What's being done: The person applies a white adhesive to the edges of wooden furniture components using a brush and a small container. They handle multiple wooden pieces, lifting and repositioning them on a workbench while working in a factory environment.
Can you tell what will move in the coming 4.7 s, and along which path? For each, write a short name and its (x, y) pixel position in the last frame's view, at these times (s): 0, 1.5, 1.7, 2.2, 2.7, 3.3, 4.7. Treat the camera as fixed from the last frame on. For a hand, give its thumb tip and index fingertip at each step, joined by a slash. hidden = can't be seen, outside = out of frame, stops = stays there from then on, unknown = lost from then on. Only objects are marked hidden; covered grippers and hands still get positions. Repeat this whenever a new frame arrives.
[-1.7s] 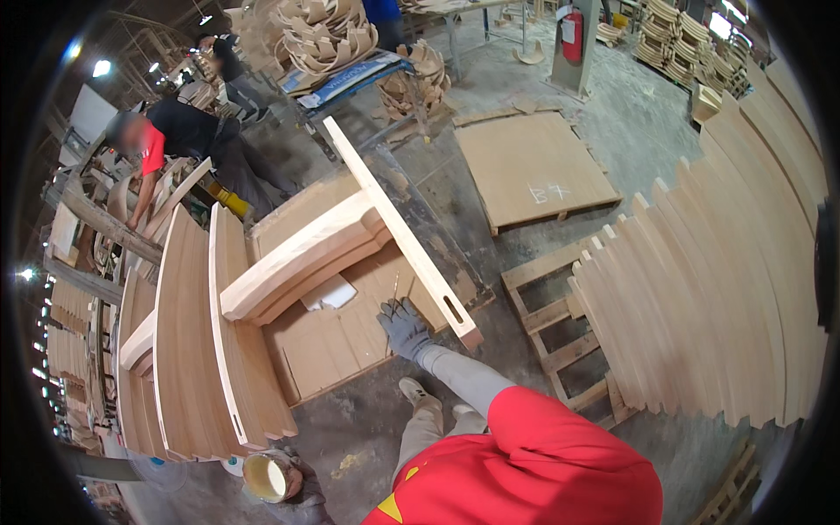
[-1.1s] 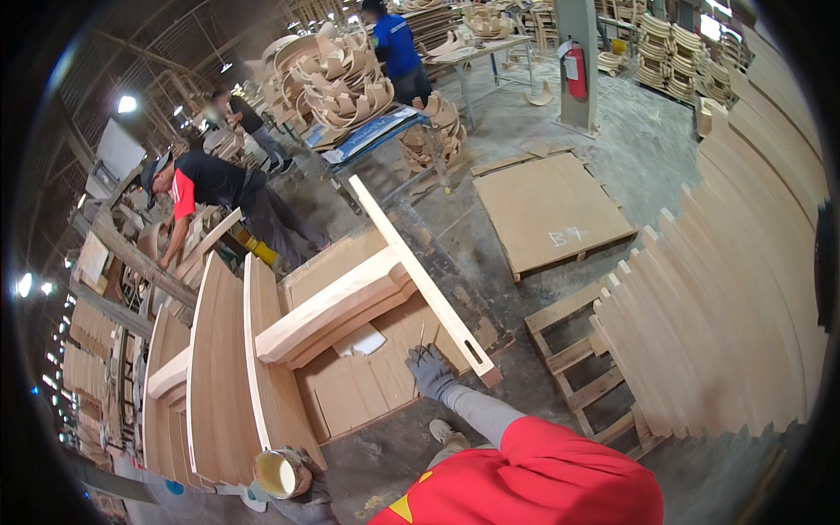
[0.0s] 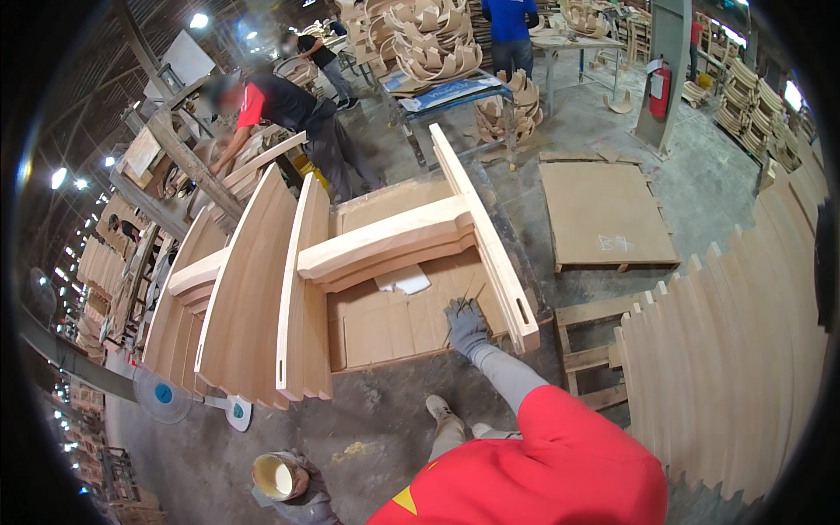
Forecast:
small white glue cup: (277, 476) (269, 449) (271, 455) (276, 480) (272, 492) (270, 491) (278, 464)
thin wooden glue brush: (462, 304) (463, 309) (462, 308) (464, 308) (462, 307) (464, 305) (453, 348)
flat gray-green scraper: (260, 497) (251, 468) (254, 474) (259, 498) (260, 512) (257, 510) (252, 482)
left hand: (266, 474)/(271, 459) (278, 448)/(262, 434) (287, 455)/(269, 443) (272, 484)/(266, 468) (270, 500)/(263, 480) (275, 492)/(263, 477) (259, 469)/(267, 447)
right hand: (450, 322)/(447, 308) (454, 323)/(451, 309) (454, 321)/(451, 307) (450, 320)/(449, 307) (451, 321)/(449, 307) (452, 319)/(449, 305) (442, 354)/(434, 337)

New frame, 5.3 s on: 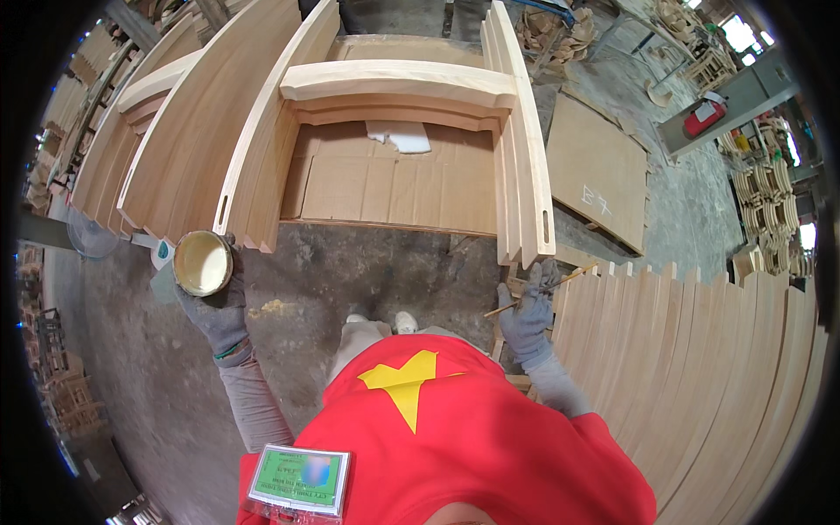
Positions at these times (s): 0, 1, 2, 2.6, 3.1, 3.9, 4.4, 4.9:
small white glue cup: (203, 264) (181, 292) (157, 250) (183, 287) (201, 362) (200, 367) stops
thin wooden glue brush: (535, 291) (227, 249) (195, 209) (209, 182) (225, 176) (227, 180) (230, 183) (235, 191)
flat gray-green scraper: (165, 282) (135, 312) (136, 303) (163, 327) (185, 395) (182, 399) (184, 406) (186, 408)
H-shaped wooden furniture frame: (398, 75) (405, 38) stops
left hand: (185, 266)/(195, 238) (142, 306)/(158, 268) (137, 292)/(141, 248) (161, 317)/(168, 279) (202, 357)/(188, 358) (209, 353)/(187, 362) (215, 351)/(186, 367) (215, 355)/(188, 372)
right hand: (505, 289)/(540, 264) (239, 249)/(229, 229) (198, 191)/(196, 185) (205, 154)/(205, 160) (216, 176)/(222, 175) (219, 186)/(225, 184) (222, 196)/(229, 192) (231, 204)/(234, 195)

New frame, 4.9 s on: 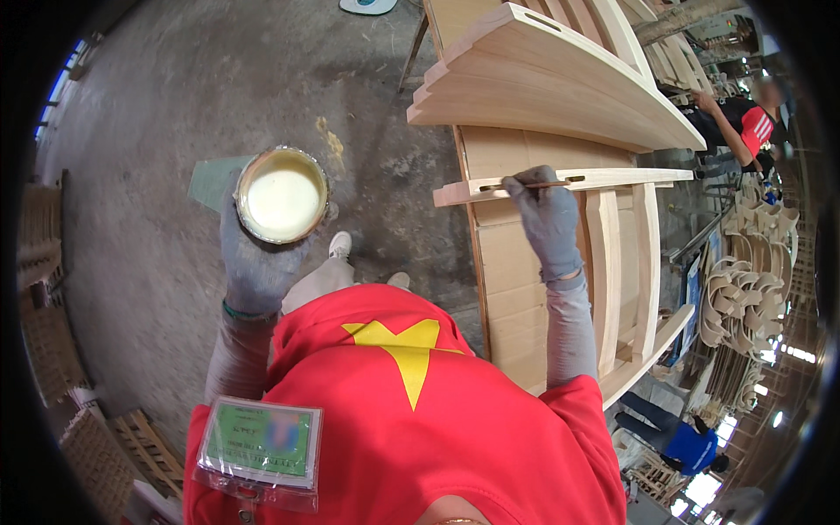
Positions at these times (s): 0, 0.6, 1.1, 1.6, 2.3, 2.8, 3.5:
small white glue cup: (282, 196) (295, 192) (420, 167) (515, 244) (555, 407) (492, 393) (459, 366)
thin wooden glue brush: (528, 186) (542, 183) (615, 254) (560, 381) (524, 502) (551, 472) (553, 464)
flat gray-green scraper: (215, 181) (220, 170) (348, 87) (468, 120) (531, 363) (482, 359) (444, 335)
left hand: (319, 218)/(271, 163) (337, 231)/(282, 155) (368, 107)/(426, 112) (499, 148)/(550, 178) (553, 378)/(582, 359) (491, 379)/(511, 361) (451, 354)/(475, 335)
right hand: (513, 182)/(521, 182) (526, 179)/(528, 179) (619, 253)/(628, 243) (569, 395)/(590, 393) (520, 512)/(533, 508) (555, 470)/(550, 465) (555, 461)/(553, 455)

